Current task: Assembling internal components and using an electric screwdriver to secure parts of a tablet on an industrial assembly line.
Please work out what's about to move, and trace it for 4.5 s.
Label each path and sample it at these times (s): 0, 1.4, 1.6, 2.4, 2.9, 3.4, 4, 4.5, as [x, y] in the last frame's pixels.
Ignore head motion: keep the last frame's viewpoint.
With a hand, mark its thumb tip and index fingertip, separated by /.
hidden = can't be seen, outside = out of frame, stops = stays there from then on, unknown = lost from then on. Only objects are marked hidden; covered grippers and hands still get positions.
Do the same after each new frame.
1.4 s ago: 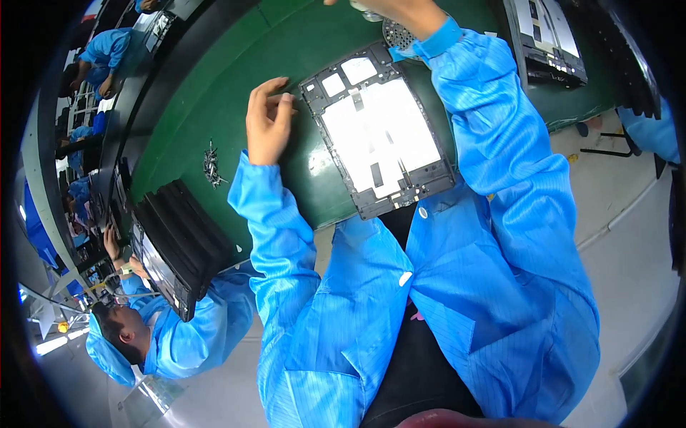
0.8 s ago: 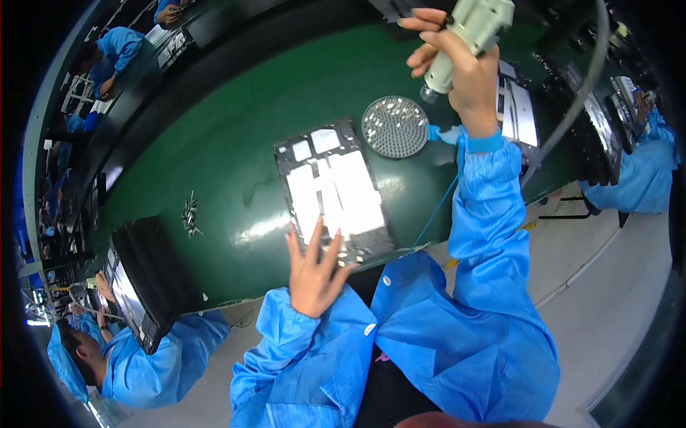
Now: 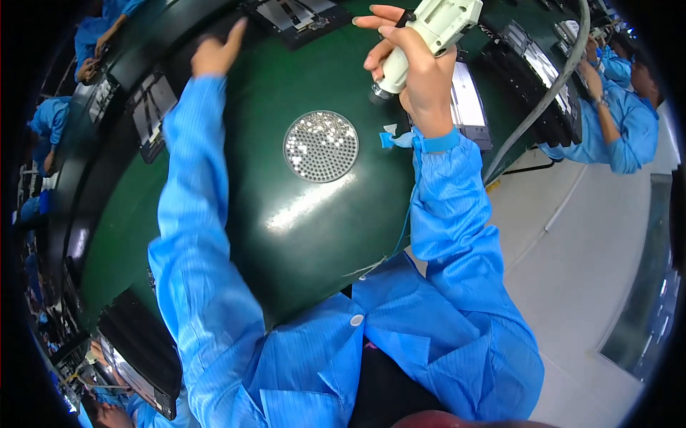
pale green electric screwdriver: [427, 34] [404, 43] [394, 47] [375, 58] [379, 62] [353, 112] [354, 119] [348, 127]
small thin black component: hidden hidden [164, 280] [196, 201] [206, 196] [223, 211] stops
left hand: [244, 28]/[222, 41] [162, 287]/[159, 289] [167, 285]/[164, 287] [194, 214]/[194, 205] [202, 211]/[203, 200] [219, 221]/[218, 206] [215, 223]/[217, 214] [215, 223]/[215, 214]
right hand: [391, 30]/[378, 13] [362, 45]/[342, 27] [349, 50]/[337, 32] [333, 65]/[317, 49] [331, 65]/[317, 52] [327, 83]/[312, 87] [335, 84]/[325, 90] [329, 86]/[320, 96]

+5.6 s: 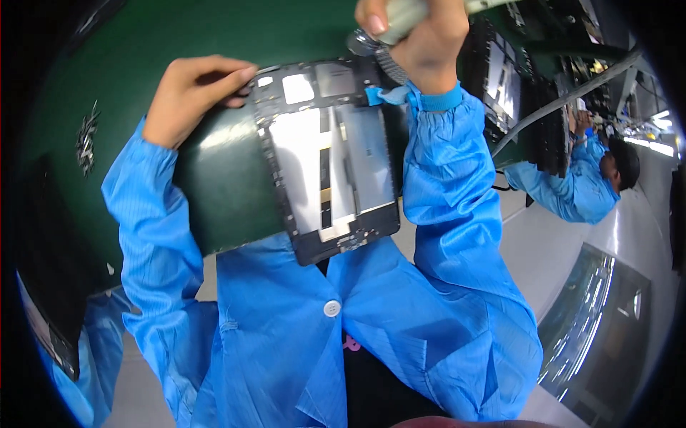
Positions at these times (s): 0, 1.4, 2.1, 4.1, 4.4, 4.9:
pale green electric screwdriver: [413, 15] outside outside [483, 29] [463, 21] [461, 18]
right hand: outside outside outside/[228, 8] outside outside unknown

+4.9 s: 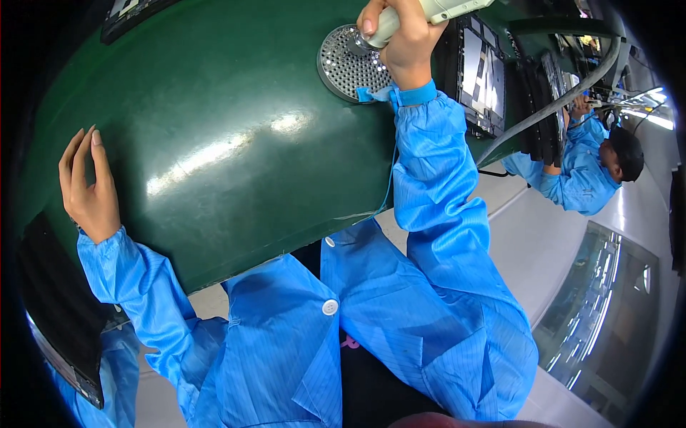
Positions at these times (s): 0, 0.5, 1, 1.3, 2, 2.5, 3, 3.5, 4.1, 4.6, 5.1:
pale green electric screwdriver: [421, 13] [419, 10] [442, 0] [484, 11] outside outside outside outside outside [229, 23] [200, 36]
black tablet chassis with silver panels: hidden hidden hidden outside outside [195, 99] [278, 154] stops
small thin black component: hidden hidden hidden hidden hidden hidden hidden [83, 176] [215, 53] [222, 63] [217, 65]

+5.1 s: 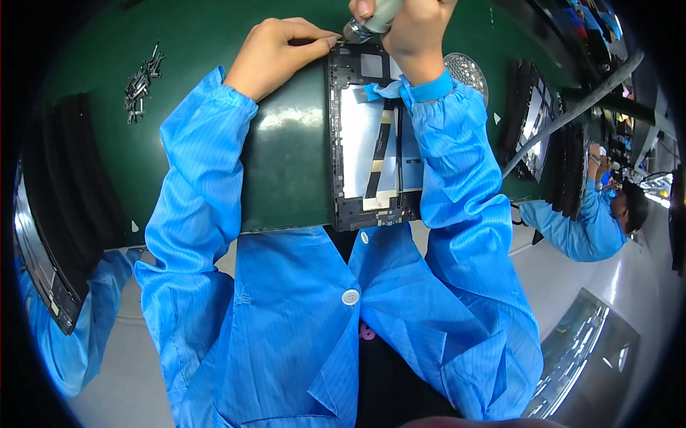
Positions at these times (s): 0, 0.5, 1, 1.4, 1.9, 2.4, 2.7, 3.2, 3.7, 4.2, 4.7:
pale green electric screwdriver: [381, 13] [372, 19] [366, 22] [356, 23] [354, 24] [356, 5] outside [578, 110] [559, 92] [553, 89] [495, 66]
black tablet chassis with silver panels: [377, 137] [377, 137] [377, 137] [377, 137] [377, 137] [377, 137] [382, 125] outside hidden hidden hidden
left hand: [329, 43]/[328, 35] [326, 42]/[329, 35] [326, 41]/[329, 35] [323, 40]/[329, 34] [324, 41]/[327, 36] [362, 172]/[348, 125] [368, 204]/[365, 161] outside [137, 14]/[130, 16] [148, 65]/[143, 57] [125, 65]/[122, 65]
right hand: outside outside outside outside outside outside outside [557, 85]/[558, 71] [534, 71]/[534, 54] [521, 69]/[522, 52] [492, 39]/[490, 28]

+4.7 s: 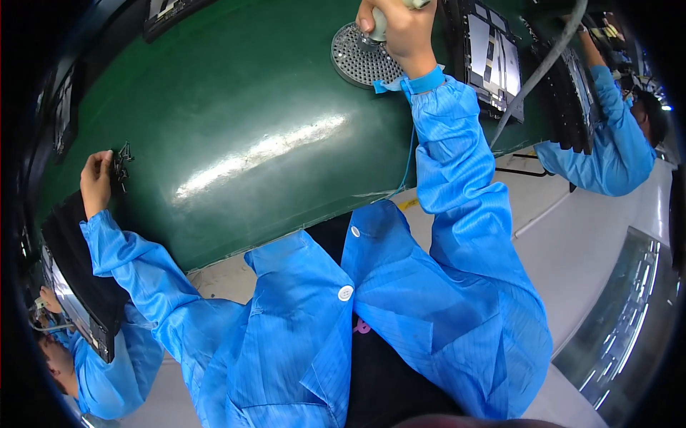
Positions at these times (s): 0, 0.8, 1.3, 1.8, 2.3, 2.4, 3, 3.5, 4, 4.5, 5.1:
pale green electric screwdriver: [388, 15] [390, 12] [392, 11] outside outside outside [391, 4] [391, 2] outside [591, 93] [547, 45]
black tablet chassis with silver panels: [492, 59] [492, 59] [492, 59] [492, 59] [492, 59] [492, 59] [492, 59] [492, 59] [492, 59] [497, 50] [250, 73]
small thin black component: hidden [128, 114] [115, 130] [106, 160] [110, 134] [110, 133] [105, 134] [104, 135] outside hidden hidden
left hand: [109, 154]/[108, 154] [123, 127]/[123, 117] [108, 142]/[105, 134] [102, 164]/[97, 163] [109, 140]/[104, 141] [111, 139]/[105, 138] [108, 140]/[103, 138] [107, 142]/[102, 139] outside [489, 54]/[453, 24] [205, 82]/[191, 59]
right hand: outside outside outside outside outside outside outside outside outside [565, 71]/[564, 63] [508, 25]/[509, 19]

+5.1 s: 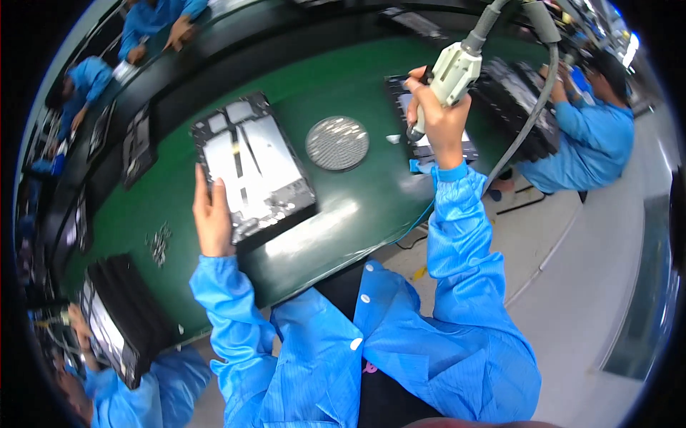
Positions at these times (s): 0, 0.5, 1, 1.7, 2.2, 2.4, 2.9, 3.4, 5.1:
pale green electric screwdriver: [450, 80] [305, 66] [307, 64] [224, 140] [220, 148] [223, 126] [216, 113] [212, 117] [214, 135]
black tablet chassis with silver panels: [253, 169] [284, 208] stops
small thin black component: hidden hidden [175, 203] [242, 160] [237, 160] [233, 163] [232, 164] hidden hidden
left hand: [224, 176]/[213, 158] [202, 225]/[195, 225] [177, 209]/[174, 210] [234, 167]/[231, 162] [231, 167]/[231, 163] [229, 166]/[231, 162] [227, 166]/[229, 161] [226, 167]/[231, 162] [235, 163]/[239, 163]
right hand: [414, 82]/[415, 77] [274, 80]/[269, 75] [277, 81]/[274, 75] [202, 114]/[199, 116] [194, 124]/[192, 124] [194, 123]/[195, 125] [197, 119]/[197, 121] [195, 124]/[195, 126] [186, 128]/[189, 128]

